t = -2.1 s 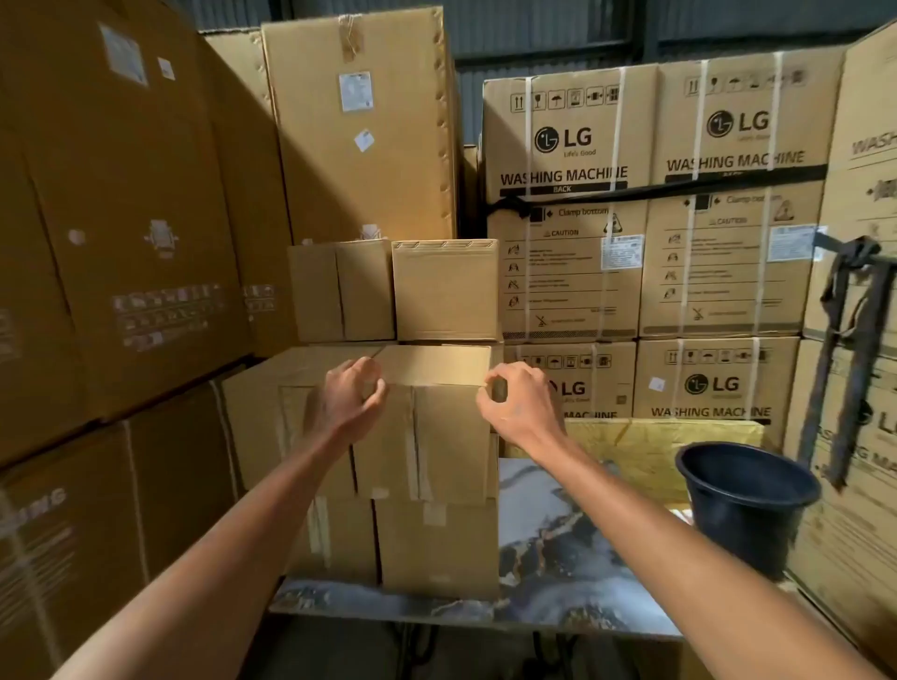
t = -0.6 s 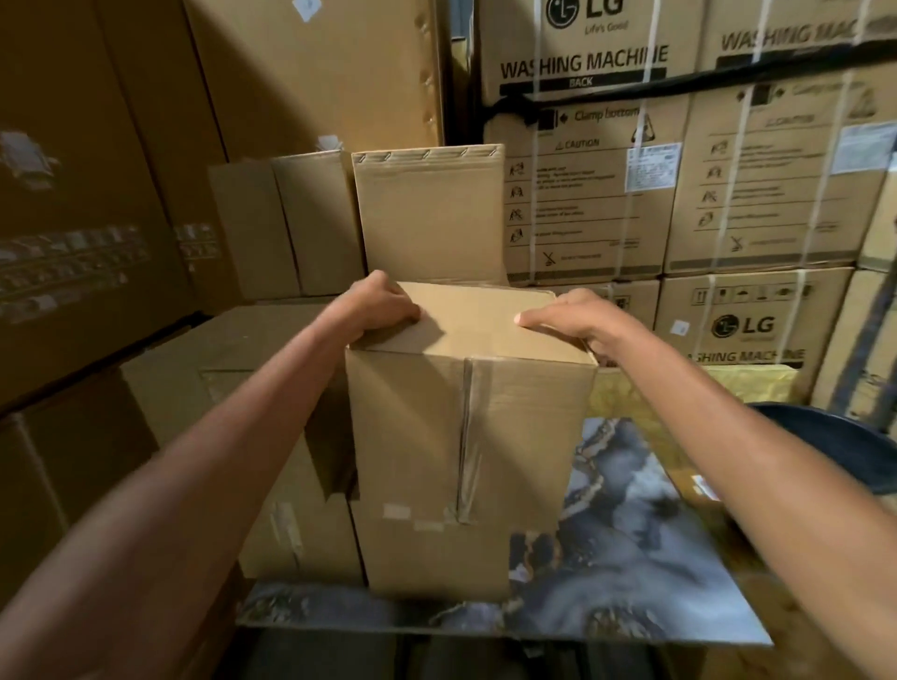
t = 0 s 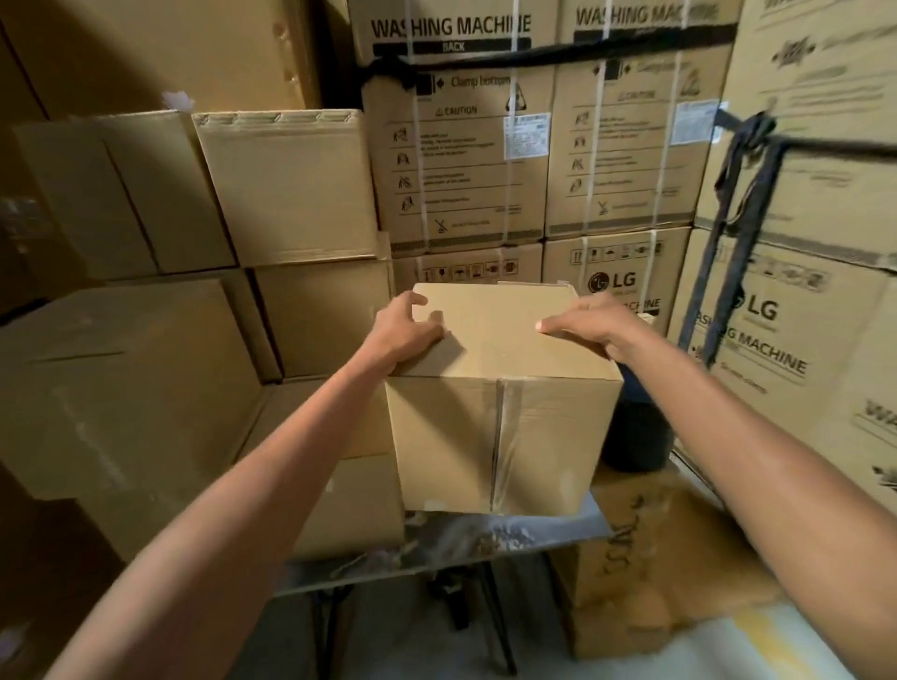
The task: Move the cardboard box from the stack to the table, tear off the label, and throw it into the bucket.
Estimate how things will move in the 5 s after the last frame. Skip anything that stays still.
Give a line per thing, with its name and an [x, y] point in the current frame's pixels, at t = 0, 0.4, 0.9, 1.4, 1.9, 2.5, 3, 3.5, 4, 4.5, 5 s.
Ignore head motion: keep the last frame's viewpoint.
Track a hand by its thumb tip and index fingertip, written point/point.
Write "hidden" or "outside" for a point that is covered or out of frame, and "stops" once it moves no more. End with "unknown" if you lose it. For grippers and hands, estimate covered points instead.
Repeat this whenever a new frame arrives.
plain cardboard box: [498, 395] [530, 439] [497, 450] [506, 439] [540, 411] [532, 416] [511, 412] [513, 420] [517, 417] [511, 418] [505, 410]
left hand: [441, 321]/[426, 299] [482, 409]/[460, 386] [455, 430]/[415, 411] [441, 425]/[435, 409] [501, 384]/[495, 374] [480, 421]/[459, 445] [488, 404]/[453, 407] [481, 420]/[441, 395] [490, 428]/[458, 414] [471, 429]/[437, 423] [470, 413]/[436, 402]
right hand: [536, 329]/[556, 327] [547, 395]/[560, 374] [524, 419]/[526, 398] [478, 478]/[463, 423] [540, 435]/[541, 382] [548, 409]/[544, 375] [556, 392]/[558, 380] [554, 409]/[565, 385] [499, 450]/[501, 403] [521, 418]/[535, 394] [532, 420]/[556, 398]

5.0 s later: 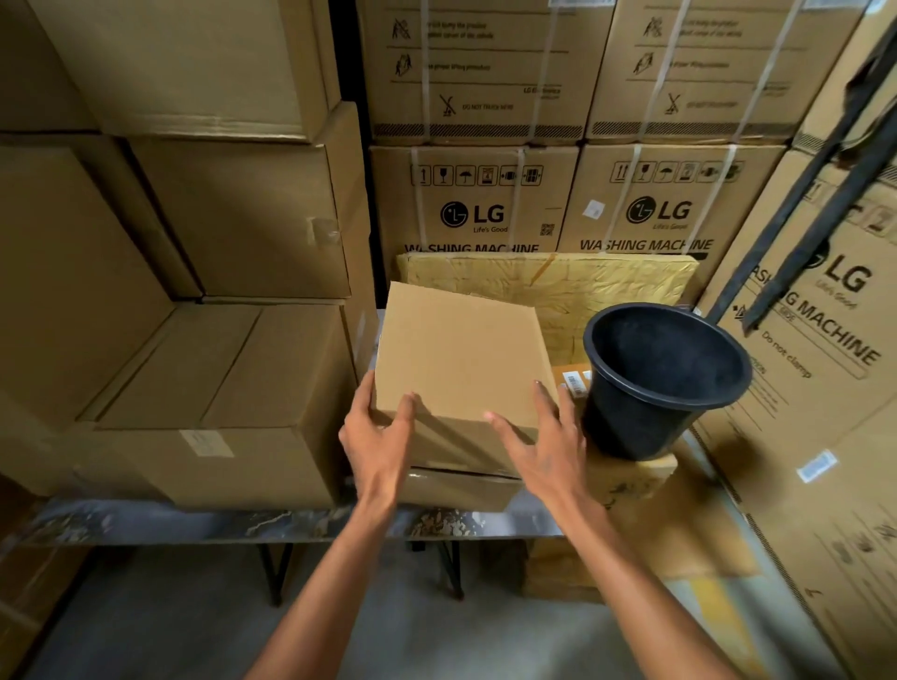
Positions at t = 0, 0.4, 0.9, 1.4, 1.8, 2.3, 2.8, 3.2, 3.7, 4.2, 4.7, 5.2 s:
plain cardboard box: [460, 393] [484, 379] [490, 382] [461, 403] [461, 405] [464, 355] [457, 380] [460, 385] [451, 387] stops
white barcode label with clear tape: hidden [454, 327] [505, 328] [514, 366] [513, 365] [519, 362] [519, 392] [519, 396] [519, 391] [515, 402] stops
left hand: [408, 394]/[368, 369] [476, 367]/[467, 340] [438, 402]/[402, 396] [434, 417]/[390, 382] [439, 380]/[399, 342] [435, 396]/[407, 332] [480, 349]/[495, 285] [479, 353]/[492, 297] [482, 353]/[497, 298] stops
right hand: [493, 415]/[537, 381] [505, 409]/[545, 370] [568, 381]/[581, 373] [533, 413]/[558, 406] [515, 373]/[518, 361] [517, 392]/[544, 344] [515, 419]/[549, 369] [526, 385]/[551, 349] [509, 395]/[558, 355] [529, 370]/[540, 358] [529, 370]/[528, 364] [520, 354]/[536, 344]

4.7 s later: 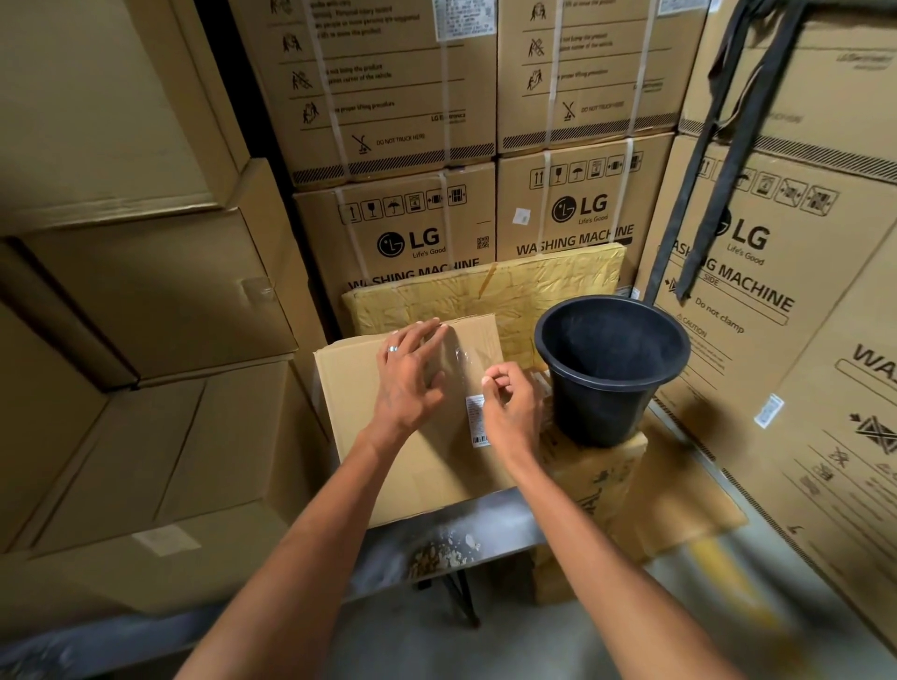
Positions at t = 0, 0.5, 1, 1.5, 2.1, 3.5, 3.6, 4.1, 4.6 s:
white barcode label with clear tape: [479, 421] [483, 421] [483, 421] [488, 423] [493, 435] [534, 471] [538, 480] [554, 494] [549, 503]
left hand: [440, 381]/[443, 327] [441, 382]/[442, 329] [440, 381]/[443, 329] [442, 381]/[444, 328] [460, 402]/[446, 334] [489, 436]/[452, 334] [490, 439]/[453, 337] [500, 452]/[462, 352] [499, 441]/[461, 343]
right hand: [487, 386]/[484, 381] [475, 373]/[487, 360] [482, 382]/[481, 375] [503, 428]/[499, 349] [501, 438]/[528, 368] [546, 478]/[543, 396] [552, 489]/[542, 403] [565, 504]/[556, 423] [559, 509]/[544, 427]

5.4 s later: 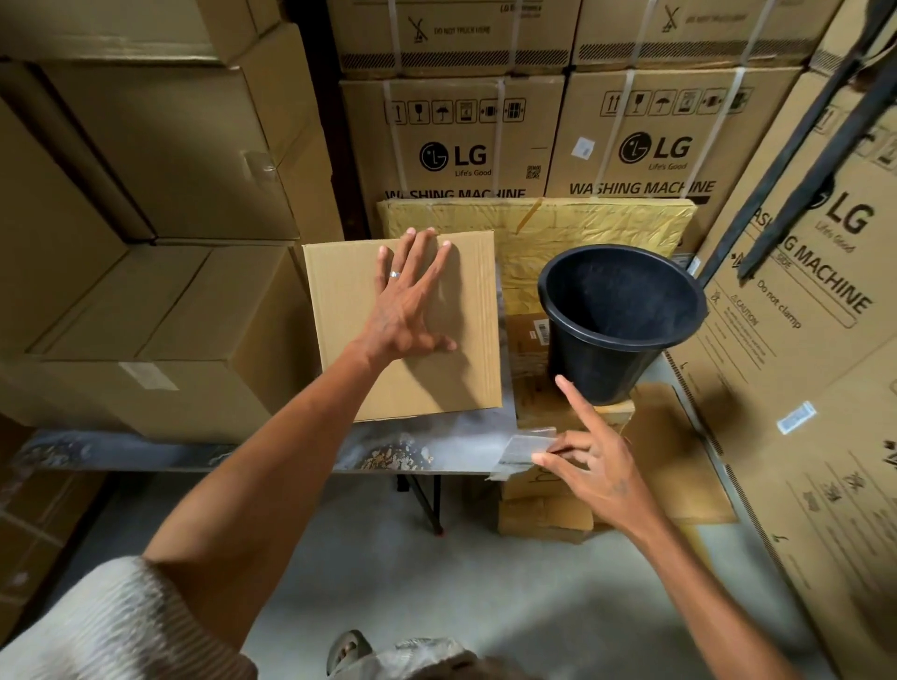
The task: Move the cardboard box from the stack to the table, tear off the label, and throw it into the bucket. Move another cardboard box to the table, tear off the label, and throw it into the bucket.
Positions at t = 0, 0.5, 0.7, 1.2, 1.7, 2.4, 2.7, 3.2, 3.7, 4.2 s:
white barcode label with clear tape: [526, 450] [524, 408] [531, 406] [559, 328] [614, 269] [603, 324] [597, 345] [597, 345] hidden hidden
left hand: [459, 349]/[440, 240] [432, 399]/[444, 324] [457, 395]/[456, 332] [560, 338]/[558, 342] [580, 279]/[584, 297] [570, 286]/[569, 294] [573, 291]/[572, 298] [568, 280]/[565, 288] [451, 274]/[460, 293] [307, 373]/[326, 390]
right hand: [538, 455]/[567, 374] [534, 420]/[577, 342] [540, 424]/[583, 340] [564, 347]/[614, 286] [620, 289]/[625, 282] [632, 307]/[624, 320] [611, 308]/[627, 316] [606, 287]/[601, 291] [483, 279]/[475, 276] [381, 364]/[377, 306]

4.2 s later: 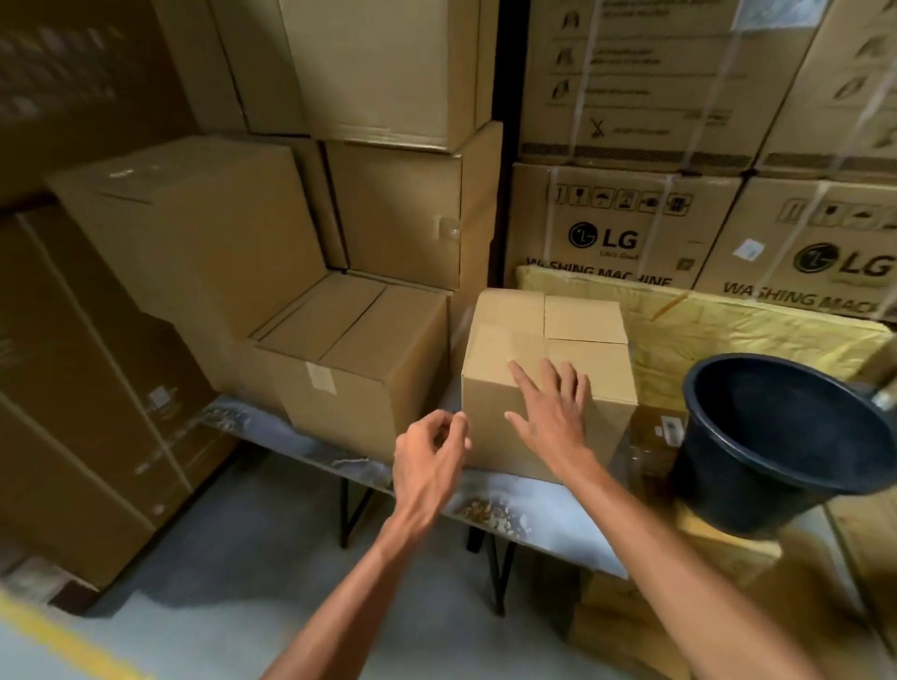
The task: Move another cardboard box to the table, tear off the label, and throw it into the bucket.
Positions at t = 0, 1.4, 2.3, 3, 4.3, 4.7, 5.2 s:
plain cardboard box: [547, 379] [580, 315] [567, 297] stops
cardboard box with short tape strip: [350, 362] [350, 362] [362, 360] [422, 383] [559, 402] [566, 407] [541, 396]
white barcode label: hidden hidden hidden hidden [508, 316] [522, 315] [524, 305]
left hand: [461, 415]/[470, 435] [539, 373]/[550, 305] [337, 314]/[341, 306] [356, 365]/[343, 338] [481, 387]/[457, 370] [501, 394]/[478, 390] [495, 407]/[439, 359]
right hand: [510, 422]/[519, 367] [565, 357]/[580, 311] [352, 362]/[374, 334] [414, 421]/[416, 367] [560, 432]/[600, 376] [602, 357]/[618, 363] [575, 393]/[616, 361]

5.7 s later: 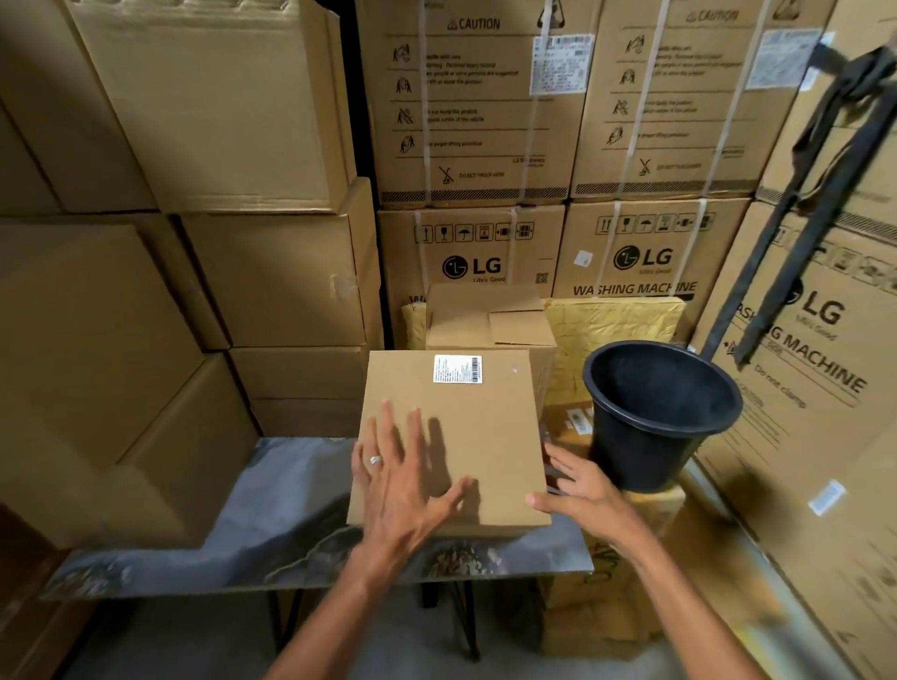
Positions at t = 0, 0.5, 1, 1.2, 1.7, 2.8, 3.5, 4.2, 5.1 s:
cardboard box with short tape strip: [448, 442] [446, 471] [434, 478] [445, 477] [430, 467] [410, 463] stops
white barcode label: [457, 369] [456, 391] [462, 405] [482, 405] [509, 450] [483, 456] [481, 459] [483, 460] [491, 487]
left hand: [474, 477]/[409, 402] [468, 508]/[439, 446] [429, 513]/[384, 462] [439, 503]/[344, 482] [428, 481]/[361, 407] [451, 414]/[451, 364] [451, 419]/[453, 369] [451, 418]/[452, 368] [461, 441]/[452, 382]
right hand: [521, 506]/[541, 445] [476, 418]/[493, 348] [446, 420]/[479, 368] [464, 418]/[498, 370] [476, 476]/[531, 434] [464, 476]/[499, 435] [485, 434]/[497, 426] [492, 433]/[490, 436] [498, 498]/[523, 443]

